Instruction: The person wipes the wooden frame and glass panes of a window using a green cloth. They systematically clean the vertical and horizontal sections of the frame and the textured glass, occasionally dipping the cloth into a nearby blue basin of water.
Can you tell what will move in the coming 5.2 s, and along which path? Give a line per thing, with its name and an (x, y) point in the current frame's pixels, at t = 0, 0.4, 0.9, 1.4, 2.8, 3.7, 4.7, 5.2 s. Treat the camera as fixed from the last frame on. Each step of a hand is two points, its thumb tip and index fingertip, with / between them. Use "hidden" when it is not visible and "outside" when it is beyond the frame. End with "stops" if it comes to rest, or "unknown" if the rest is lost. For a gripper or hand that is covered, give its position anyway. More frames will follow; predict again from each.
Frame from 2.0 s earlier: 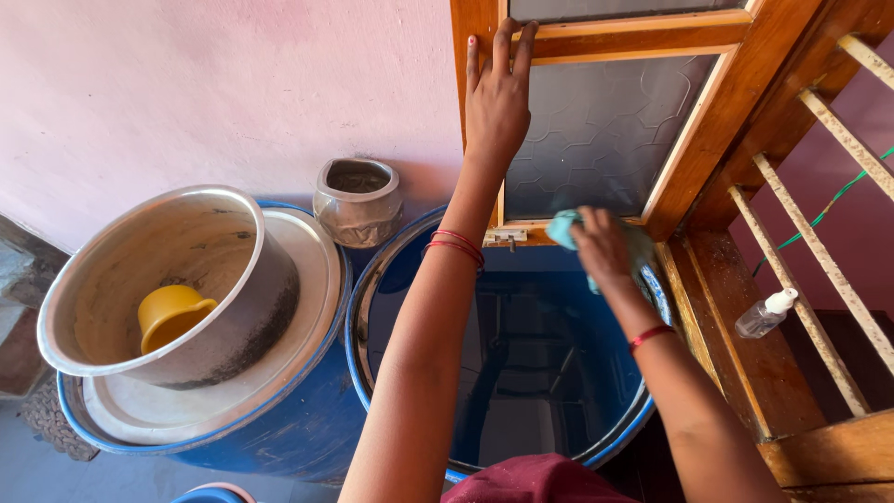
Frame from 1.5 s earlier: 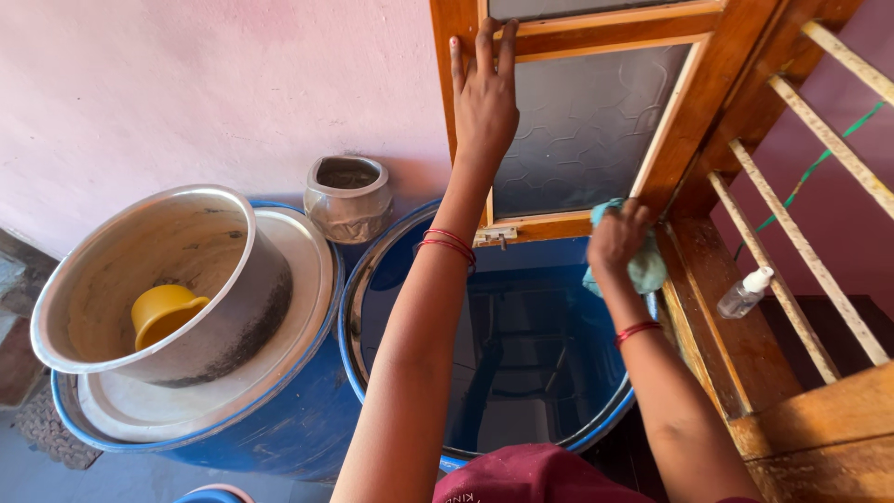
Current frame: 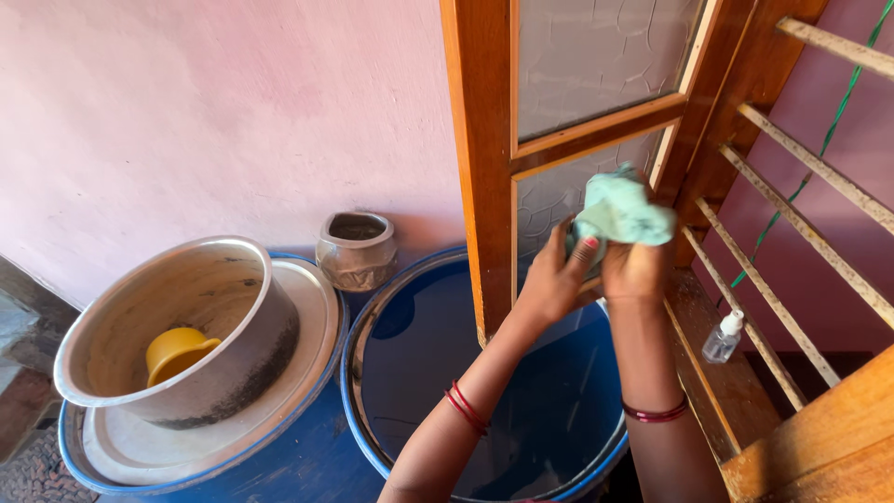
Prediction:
green cloth: (620, 212) (527, 181) (475, 142) (618, 219) (647, 306) (617, 385) outside outside
wooden window shutter with textured glass panes: (587, 126) (587, 126) (574, 119) (611, 126) (705, 226) (722, 204) (715, 222) (715, 45)
left hand: (592, 241)/(573, 214) (533, 196)/(516, 163) (470, 159)/(445, 120) (576, 230)/(581, 182) (830, 90)/outside (847, 81)/outside outside outside
right hand: (644, 206)/(629, 179) (593, 244)/(589, 221) (546, 218)/(543, 193) (603, 242)/(678, 209) (623, 318)/(670, 299) (610, 392)/(636, 378) (770, 12)/outside outside

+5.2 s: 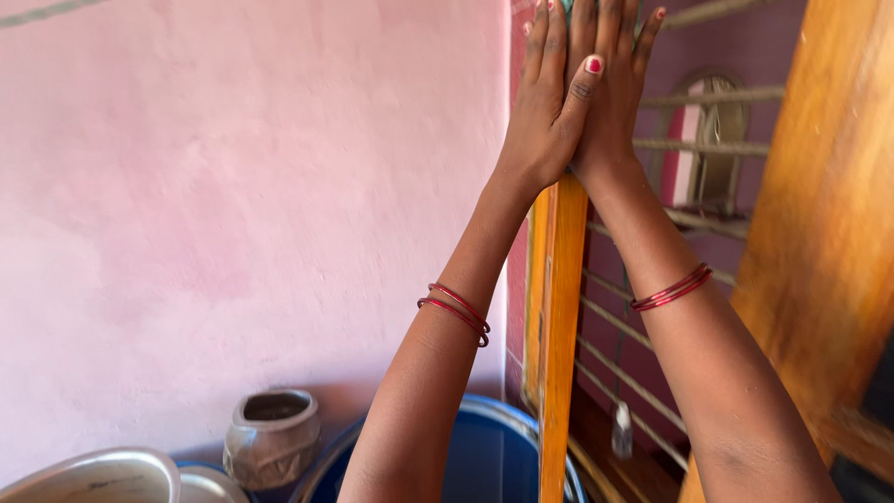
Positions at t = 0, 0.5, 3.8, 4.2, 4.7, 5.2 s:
green cloth: (567, 7) outside hidden hidden hidden (590, 11)
wooden window shutter with textured glass panes: (564, 251) (558, 158) (543, 72) (525, 89) (549, 100) (581, 204)
left hand: (592, 67)/(557, 4) (605, 13)/outside outside outside outside (550, 28)/(586, 5)
right hand: (547, 41)/outside outside unknown

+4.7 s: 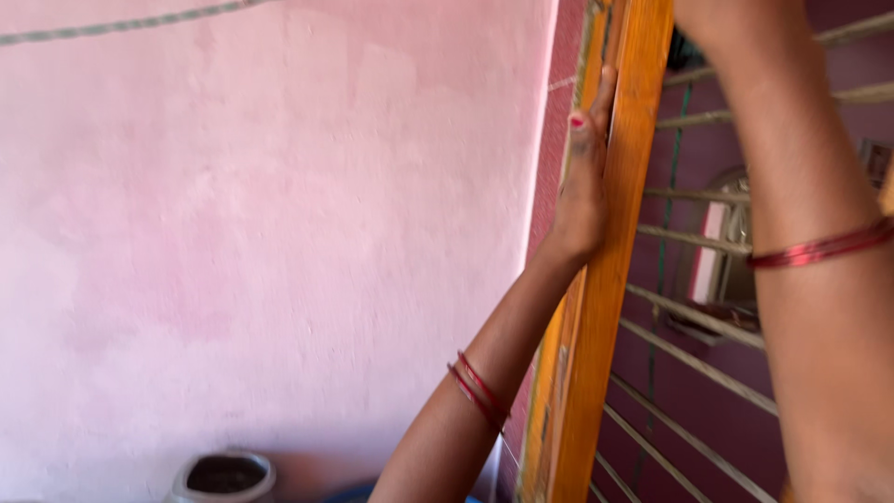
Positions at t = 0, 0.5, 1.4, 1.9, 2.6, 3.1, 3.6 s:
green cloth: hidden (666, 155) (621, 210) (599, 237) (621, 228) (637, 221) (653, 369)
wooden window shutter with textured glass panes: (612, 238) (636, 346) (667, 309) (621, 426) (674, 327) (642, 411) (665, 309)
left hand: (579, 121)/(601, 64) (617, 163)/(648, 137) (616, 237)/(631, 185) (572, 261)/(590, 223) (641, 350)/(626, 285) (612, 367)/(606, 303) (676, 427)/(609, 334)

